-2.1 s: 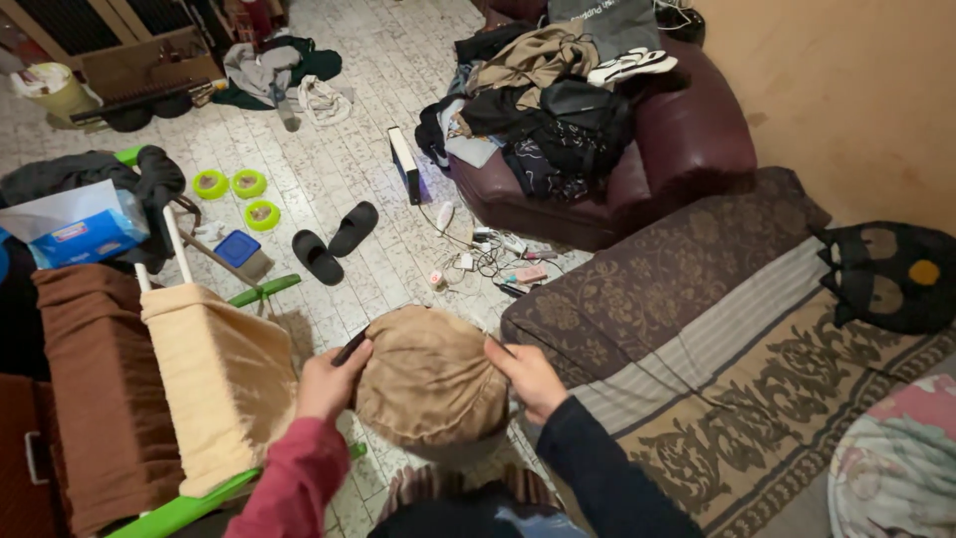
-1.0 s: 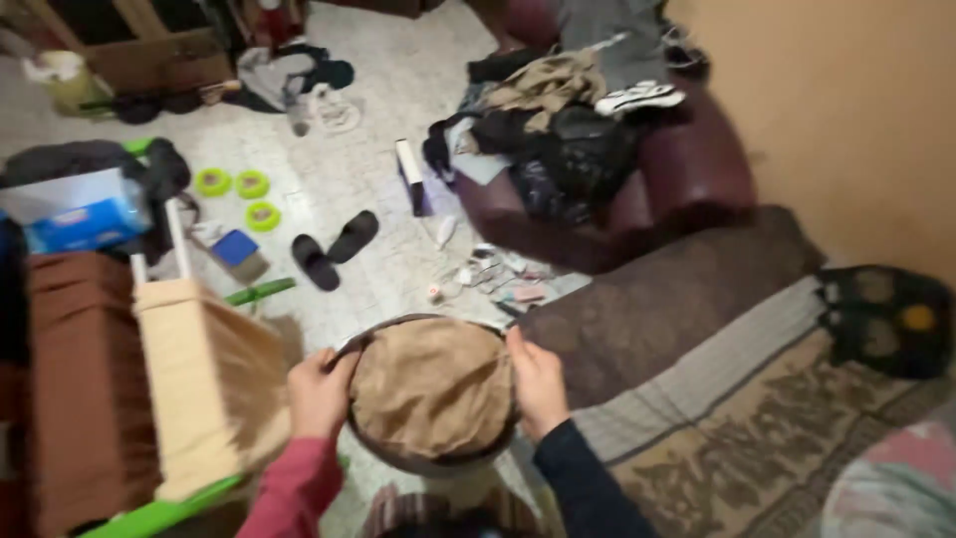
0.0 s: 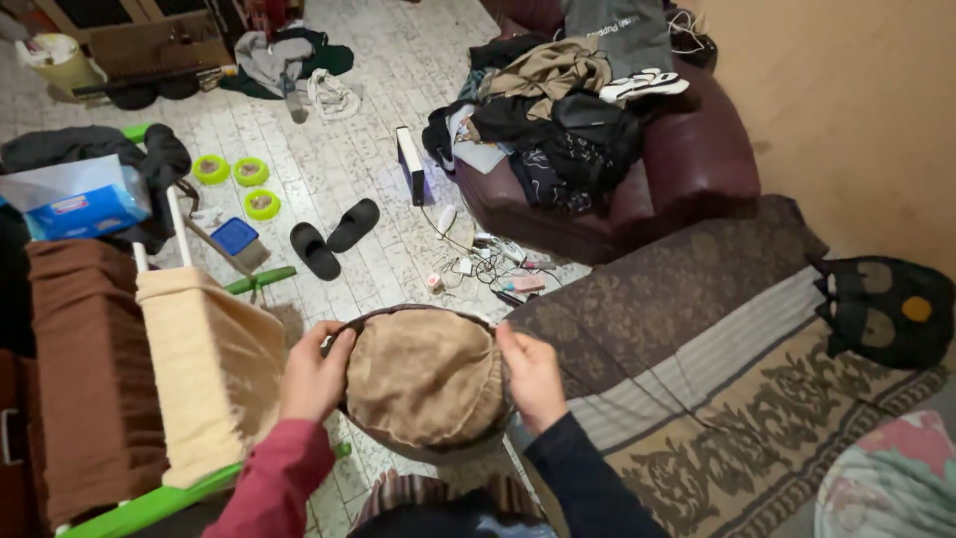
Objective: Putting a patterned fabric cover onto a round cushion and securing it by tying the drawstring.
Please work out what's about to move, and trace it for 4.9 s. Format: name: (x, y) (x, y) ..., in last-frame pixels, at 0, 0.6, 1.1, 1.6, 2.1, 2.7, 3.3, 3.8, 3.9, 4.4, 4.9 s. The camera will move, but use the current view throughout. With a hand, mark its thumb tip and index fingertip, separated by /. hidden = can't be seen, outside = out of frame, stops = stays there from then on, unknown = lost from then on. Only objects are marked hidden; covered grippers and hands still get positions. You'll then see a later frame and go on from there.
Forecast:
tan round bolster cushion: (424, 375) (437, 378) (431, 368) (444, 310) (836, 171) (671, 389) (630, 378) (594, 349) (591, 339) (535, 365) (563, 358)
patterned fabric drawstring cover: (430, 453) (444, 453) (451, 440) (430, 408) (665, 316) (767, 359) (730, 363) (689, 359) (691, 357) (693, 366) (671, 358)
left hand: (352, 332)/(348, 336) (364, 377)/(362, 357) (362, 378)/(367, 361) (361, 288)/(373, 282) (667, 82)/(672, 86) (618, 346)/(623, 331) (622, 381)/(601, 329) (603, 437)/(634, 371) (609, 426)/(633, 371) (581, 420)/(577, 413) (608, 421)/(623, 384)
right hand: (504, 326)/(484, 347) (539, 317)/(521, 335) (514, 334)/(505, 357) (523, 290)/(504, 303) outside (822, 428)/(782, 432) (698, 382)/(687, 393) (660, 362)/(656, 358) (648, 363)/(643, 365) (622, 391)/(619, 393) (667, 364)/(656, 368)

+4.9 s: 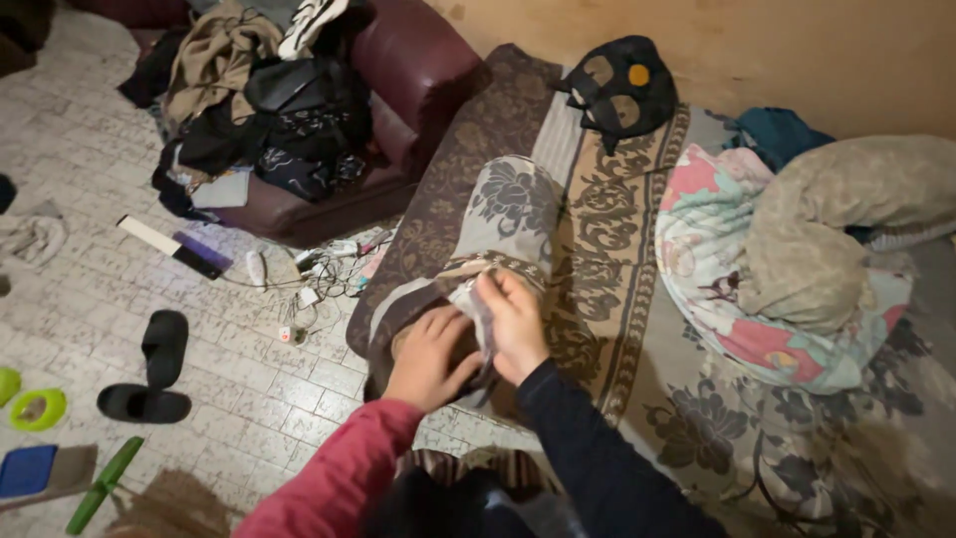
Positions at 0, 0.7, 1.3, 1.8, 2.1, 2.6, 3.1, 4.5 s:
tan round bolster cushion: (403, 344) (450, 330) (455, 349) (425, 332) (399, 332) (392, 318) (384, 303) hidden
patterned fabric drawstring cover: (485, 269) (479, 249) (494, 238) (462, 245) (448, 243) (459, 240) (452, 236) (476, 252)
left hand: (479, 361)/(468, 320) (419, 336)/(419, 332) (425, 235)/(447, 272) (309, 239)/(336, 293) (239, 237)/(269, 295) (292, 153)/(329, 221) (426, 341)/(423, 305) (530, 308)/(525, 312)
right hand: (485, 279)/(479, 289) (496, 253)/(487, 256) (479, 284)/(464, 275) (466, 256)/(458, 259) (471, 271)/(456, 260) (407, 293)/(407, 287) (436, 247)/(420, 260) (570, 265)/(552, 277)

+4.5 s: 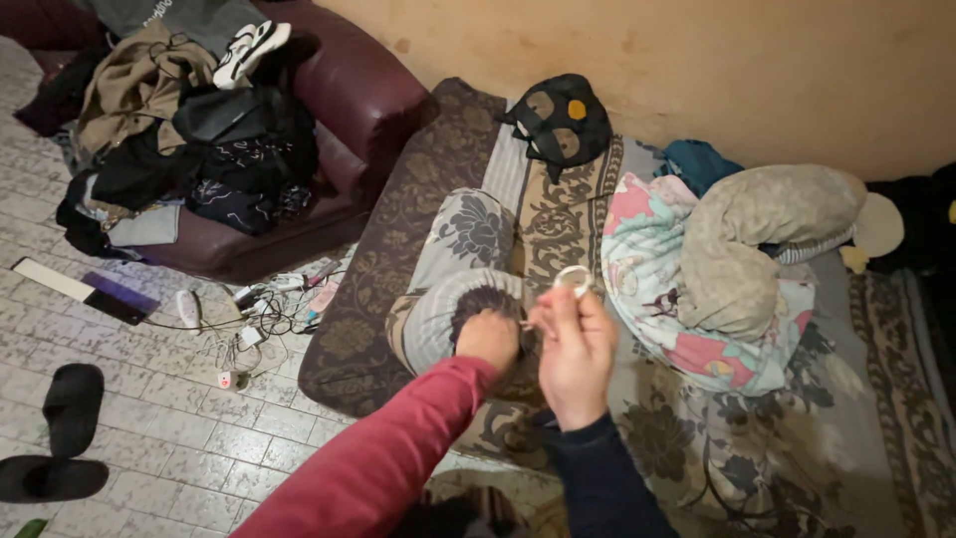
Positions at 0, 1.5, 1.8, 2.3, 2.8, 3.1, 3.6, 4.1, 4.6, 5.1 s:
tan round bolster cushion: hidden hidden hidden hidden hidden hidden (645, 283) (617, 281) (629, 241) (596, 246)
patterned fabric drawstring cover: (460, 284) (518, 263) (515, 257) (495, 265) (500, 262) (508, 253) (600, 249) (561, 268) (571, 243) (558, 273)
left hand: (509, 334)/(504, 338) (583, 369)/(572, 375) (580, 302)/(571, 286) (554, 310)/(549, 312) (550, 295)/(552, 301) (562, 283)/(563, 281) (672, 181)/(675, 174) (593, 159)/(595, 175) (650, 157)/(649, 162) (611, 156)/(613, 157)
right hand: (566, 292)/(550, 304) (613, 218)/(607, 235) (598, 192)/(588, 208) (578, 272)/(568, 281) (554, 308)/(556, 310) (559, 304)/(559, 305) (645, 227)/(633, 226) (669, 167)/(650, 170) (660, 135)/(653, 130) (630, 144)/(616, 142)

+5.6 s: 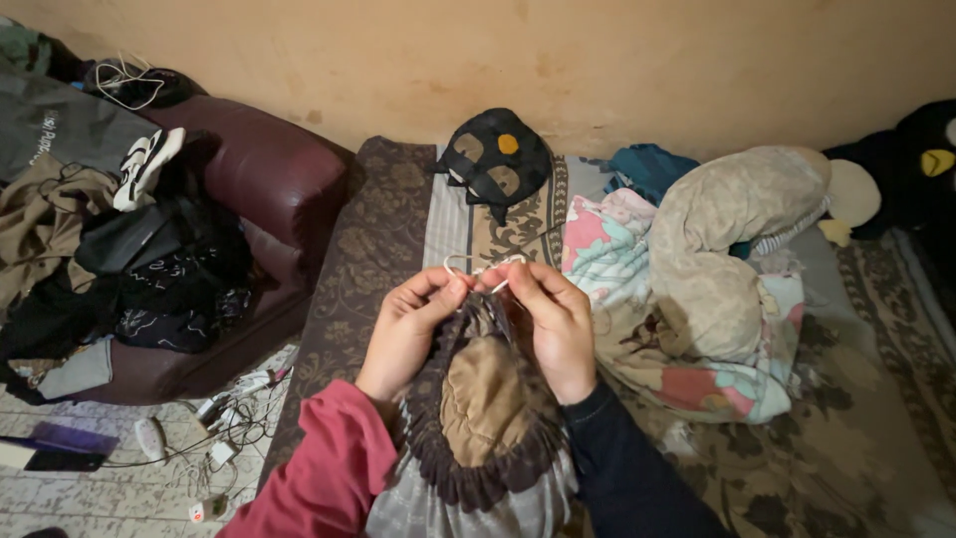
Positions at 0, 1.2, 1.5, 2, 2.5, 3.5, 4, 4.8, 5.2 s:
tan round bolster cushion: (485, 403) outside outside outside outside outside outside outside outside
patterned fabric drawstring cover: (448, 456) (399, 516) (400, 499) (396, 502) (398, 512) (393, 507) (397, 502) (404, 487) (402, 485)
left hand: (456, 284)/(470, 287) (333, 373)/(349, 376) (304, 367)/(323, 372) (316, 369)/(333, 372) (377, 393)/(404, 335) (406, 423)/(435, 369) (415, 401)/(446, 378) (418, 403)/(434, 389) (415, 405)/(443, 384)
right hand: (520, 270)/(498, 273) (509, 378)/(491, 395) (527, 364)/(506, 384) (533, 370)/(507, 375) (463, 411)/(468, 334) (444, 413)/(429, 396) (437, 411)/(419, 424) (457, 386)/(439, 398) (464, 378)/(441, 387)

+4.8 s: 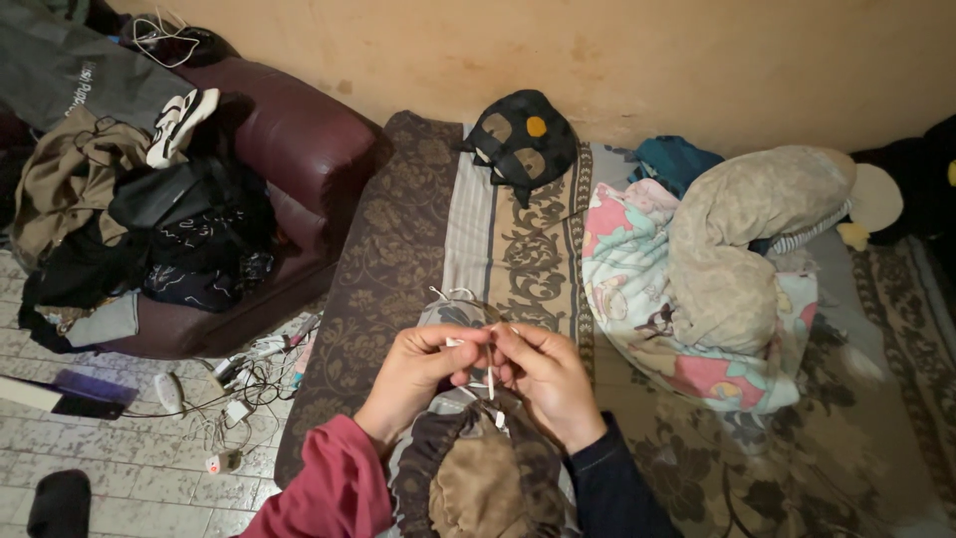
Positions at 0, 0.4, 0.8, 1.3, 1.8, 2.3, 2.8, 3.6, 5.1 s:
left hand: (470, 345)/(484, 334) (471, 345)/(494, 329) (484, 363)/(491, 326) (478, 351)/(483, 356) (441, 324)/(461, 340) (438, 330)/(462, 341) (481, 347)/(502, 326) (464, 328)/(480, 326) (487, 367)/(495, 351)
right hand: (506, 333)/(488, 343) (515, 324)/(492, 332) (518, 333)/(491, 340) (497, 355)/(476, 361) (521, 347)/(498, 317) (517, 342)/(507, 345) (495, 351)/(482, 345) (476, 370)/(484, 330) (513, 344)/(508, 340)

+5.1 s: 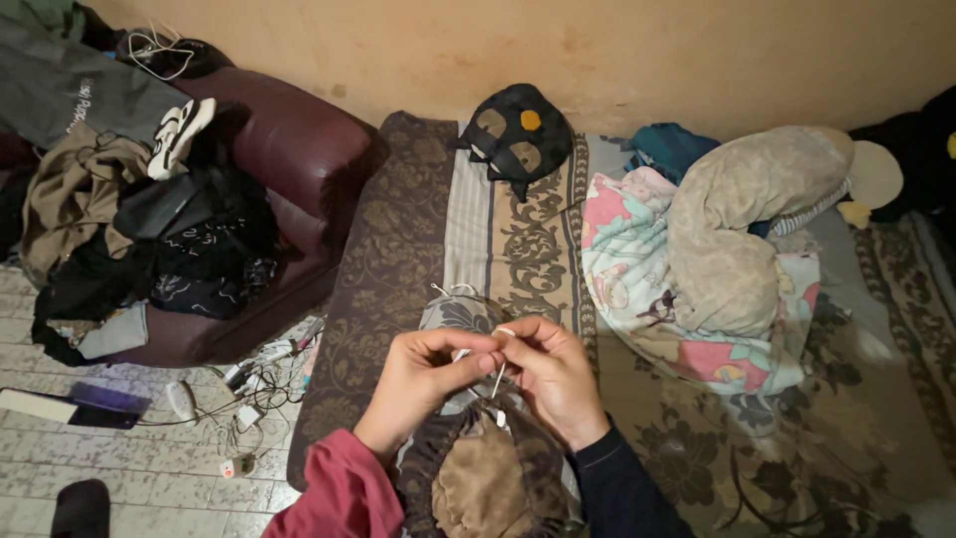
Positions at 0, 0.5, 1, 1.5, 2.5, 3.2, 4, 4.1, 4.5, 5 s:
left hand: (484, 361)/(492, 344) (483, 359)/(485, 341) (466, 342)/(471, 325) (475, 357)/(483, 338) (451, 327)/(466, 331) (436, 322)/(451, 325) (458, 337)/(472, 349) (461, 341)/(477, 358) (478, 352)/(493, 305) (485, 357)/(506, 326)
right hand: (511, 337)/(506, 333) (500, 339)/(498, 334) (478, 356)/(483, 349) (488, 351)/(493, 345) (482, 363)/(482, 343) (545, 332)/(516, 339) (533, 333)/(483, 325) (532, 338)/(485, 330) (516, 343)/(508, 326) (504, 354)/(497, 343)

